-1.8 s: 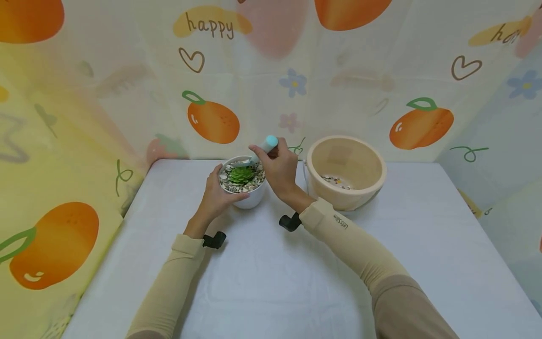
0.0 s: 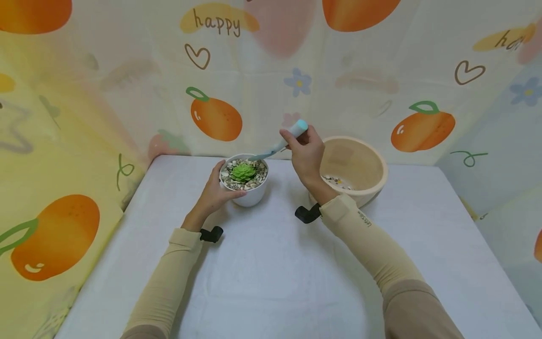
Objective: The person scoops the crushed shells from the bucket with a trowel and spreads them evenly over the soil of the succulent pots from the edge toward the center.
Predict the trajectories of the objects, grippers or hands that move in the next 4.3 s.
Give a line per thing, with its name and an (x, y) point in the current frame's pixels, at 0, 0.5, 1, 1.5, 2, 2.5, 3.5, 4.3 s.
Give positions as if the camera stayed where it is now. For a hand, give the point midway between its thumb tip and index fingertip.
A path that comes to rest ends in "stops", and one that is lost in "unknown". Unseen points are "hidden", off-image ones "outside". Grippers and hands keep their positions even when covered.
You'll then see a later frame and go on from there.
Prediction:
light blue trowel: (278, 147) (285, 146) (296, 143) (309, 138) (327, 136) (350, 136) (359, 150) (343, 166)
right hand: (280, 131) (288, 131) (301, 126) (318, 120) (339, 117) (362, 118) (366, 131) (343, 153)

